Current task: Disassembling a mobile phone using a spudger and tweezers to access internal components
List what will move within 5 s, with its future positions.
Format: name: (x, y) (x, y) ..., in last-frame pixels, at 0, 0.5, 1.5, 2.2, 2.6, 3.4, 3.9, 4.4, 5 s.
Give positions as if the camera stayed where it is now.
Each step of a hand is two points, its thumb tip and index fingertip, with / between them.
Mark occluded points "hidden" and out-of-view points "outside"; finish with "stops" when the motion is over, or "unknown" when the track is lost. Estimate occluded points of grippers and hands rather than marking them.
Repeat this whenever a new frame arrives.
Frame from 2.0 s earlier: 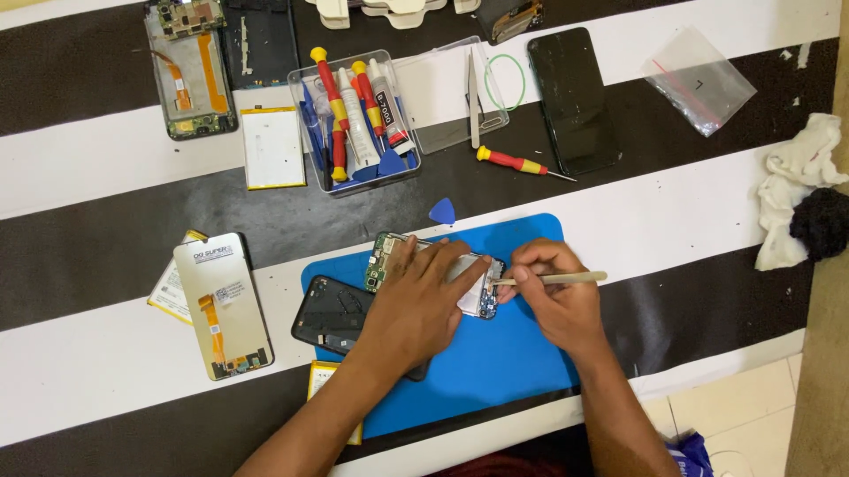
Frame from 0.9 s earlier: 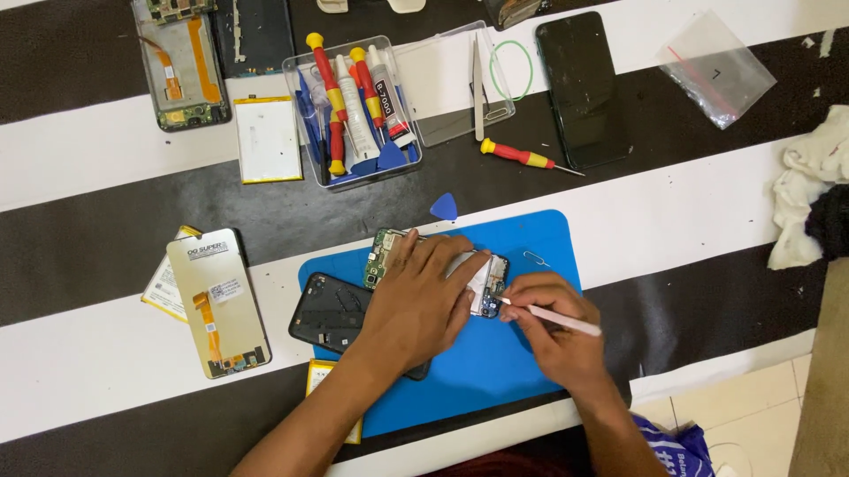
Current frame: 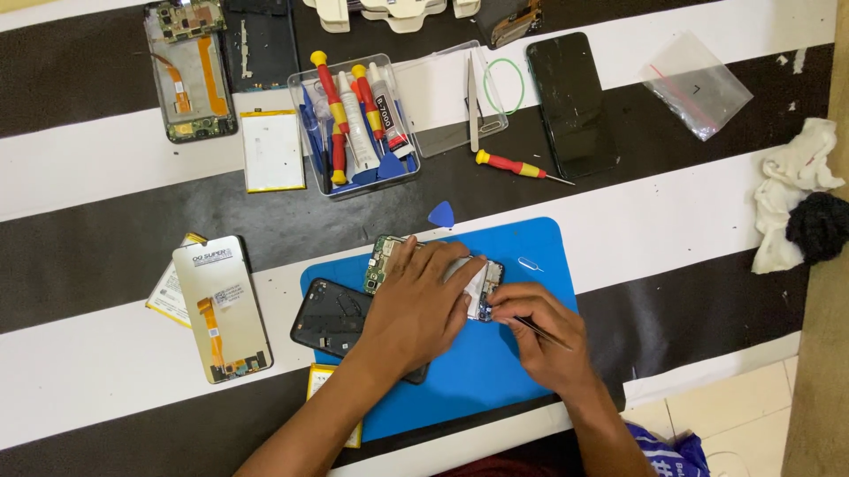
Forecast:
metal tweezers: (536, 329) (537, 333) (593, 275) (568, 267) stops
opened phone chassis with circuit boards: (435, 278) (435, 279) (442, 289) (436, 289) (447, 291) (461, 296) (459, 302) (473, 302) (467, 304)
black phone panel with flex cable: (346, 325) (346, 325) (346, 325) (346, 325) (369, 333) (378, 329) (387, 324) (395, 316) (395, 317)
left hand: (465, 295)/(481, 261) (468, 296)/(482, 262) (374, 263)/(381, 218) (446, 413)/(438, 373) (434, 394)/(429, 365) (420, 403)/(414, 390) (373, 420)/(389, 395) (371, 401)/(378, 386) (377, 400)/(381, 386)
right hand: (505, 307)/(493, 314) (503, 309)/(494, 318) (565, 279)/(593, 235) (477, 323)/(493, 247) (485, 339)/(501, 268) (476, 360)/(523, 302) (462, 374)/(513, 330) (464, 379)/(521, 339) (441, 343)/(435, 331)

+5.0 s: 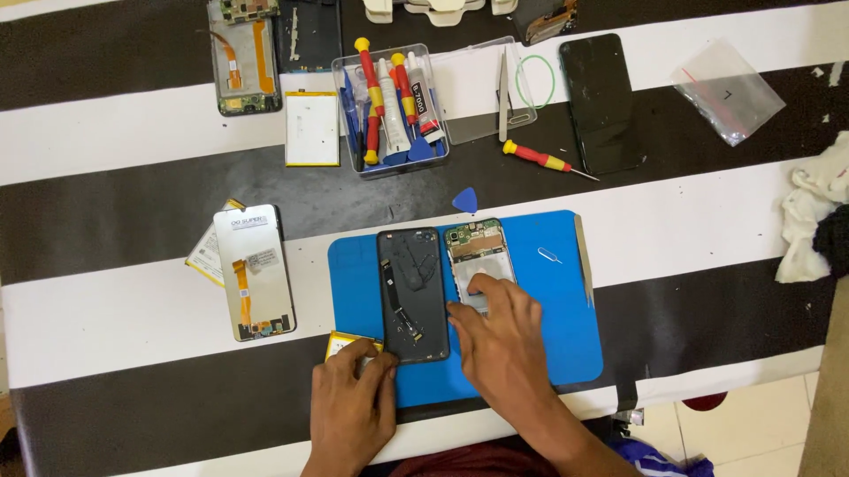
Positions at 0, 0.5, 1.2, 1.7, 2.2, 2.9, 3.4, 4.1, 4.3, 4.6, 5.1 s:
opened phone chassis with circuit boards: (483, 278) (483, 278) (483, 278) (484, 284) (482, 294) stops
left hand: (389, 370)/(394, 358) (388, 375)/(391, 350) (385, 379)/(389, 353) (461, 349)/(454, 310) (463, 366)/(458, 334) (453, 273)/(451, 250) (457, 276)/(451, 228) (457, 278)/(450, 232) (457, 279)/(451, 231) (458, 280)/(450, 233) (439, 272)/(444, 237)
right hand: (455, 319)/(451, 308) (501, 308)/(500, 298) (687, 289)/(726, 279) (519, 329)/(527, 327) (506, 342)/(517, 356) (484, 255)/(482, 222) (484, 270)/(474, 229) (483, 271)/(471, 228) (483, 270)/(474, 227) (484, 268)/(472, 221) (484, 270)/(470, 220)

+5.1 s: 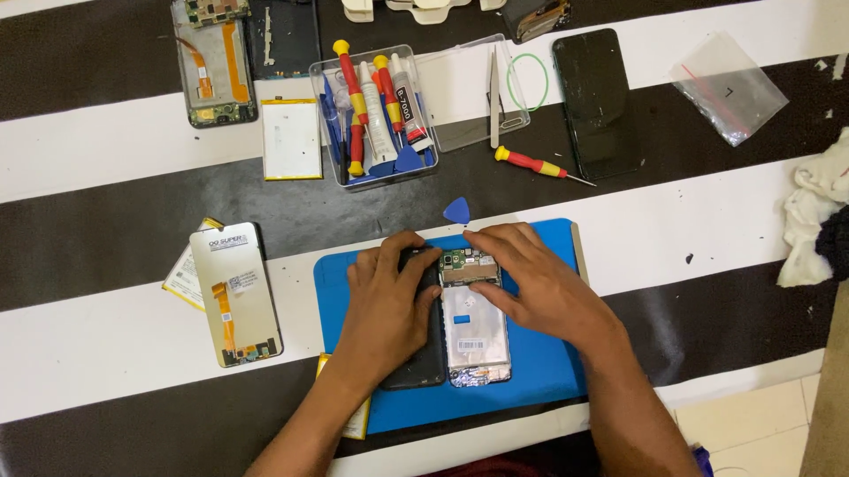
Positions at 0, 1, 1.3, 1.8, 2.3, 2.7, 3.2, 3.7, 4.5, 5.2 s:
left hand: (431, 290)/(436, 253) (445, 288)/(448, 261) (452, 289)/(452, 257) (451, 289)/(450, 257) (453, 289)/(453, 256) (452, 291)/(452, 255) (444, 304)/(438, 250) (443, 302)/(442, 256) (441, 301)/(446, 259) (451, 304)/(454, 258)
right hand: (478, 287)/(462, 236) (476, 281)/(467, 252) (473, 284)/(465, 247) (469, 279)/(466, 258) (476, 269)/(466, 255) (468, 273)/(456, 254) (457, 286)/(447, 255) (465, 285)/(456, 256) (465, 283)/(452, 257) (497, 268)/(491, 246)

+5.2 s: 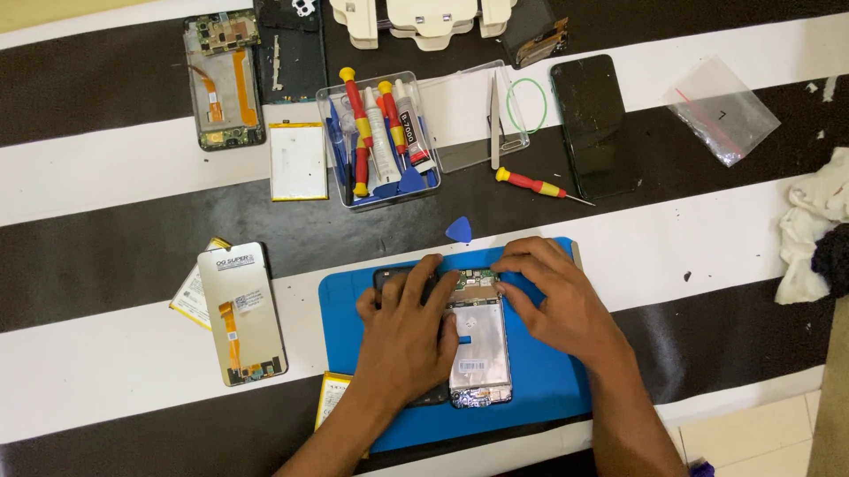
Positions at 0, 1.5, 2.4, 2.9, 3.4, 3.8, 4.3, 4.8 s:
metal tweezers: (578, 261) (562, 273) (511, 248) (512, 253) (513, 261) (537, 252) (541, 248) (536, 257)
right hand: (498, 286)/(493, 265) (569, 309)/(582, 309) (477, 269)/(477, 272) (478, 272)/(476, 270) (476, 274)/(477, 278) (497, 269)/(495, 269) stops

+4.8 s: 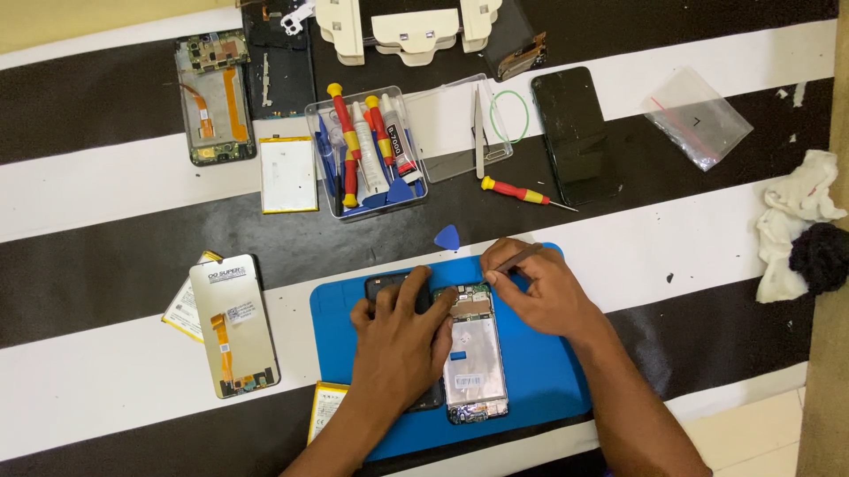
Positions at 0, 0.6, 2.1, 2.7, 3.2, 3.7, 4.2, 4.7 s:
metal tweezers: (513, 261) (513, 259) (520, 237) (522, 233) (523, 228) (525, 227) (521, 228) (493, 265)
right hand: (486, 273)/(485, 275) (487, 273)/(485, 275) (497, 255)/(495, 250) (497, 249)/(496, 245) (502, 246)/(500, 240) (503, 244)/(501, 238) (501, 247)/(497, 234) (464, 286)/(463, 278)

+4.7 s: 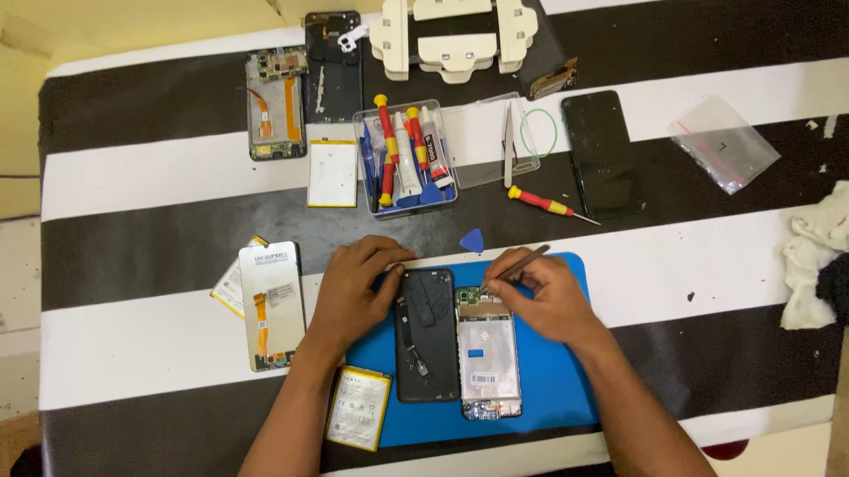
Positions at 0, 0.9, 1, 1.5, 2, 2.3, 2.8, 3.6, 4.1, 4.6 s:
metal tweezers: (516, 268) (600, 225) (592, 226) (570, 231) (559, 230) (561, 230) (559, 230) (558, 229) (556, 231) (562, 248)
left hand: (401, 265)/(414, 257) (398, 265)/(412, 257) (398, 265)/(411, 257) (406, 269)/(415, 261) (425, 307)/(423, 300) (433, 306)/(417, 308) (411, 271)/(417, 262) (437, 307)/(428, 276) (439, 313)/(436, 299) (462, 316)/(463, 314)
right hand: (487, 286)/(487, 278) (575, 227)/(573, 225) (567, 231)/(566, 229) (548, 238)/(546, 234) (538, 237)/(538, 235) (540, 239)/(539, 235) (535, 241)/(535, 237) (535, 241)/(535, 237) (534, 242)/(533, 240) (536, 253)/(536, 249)

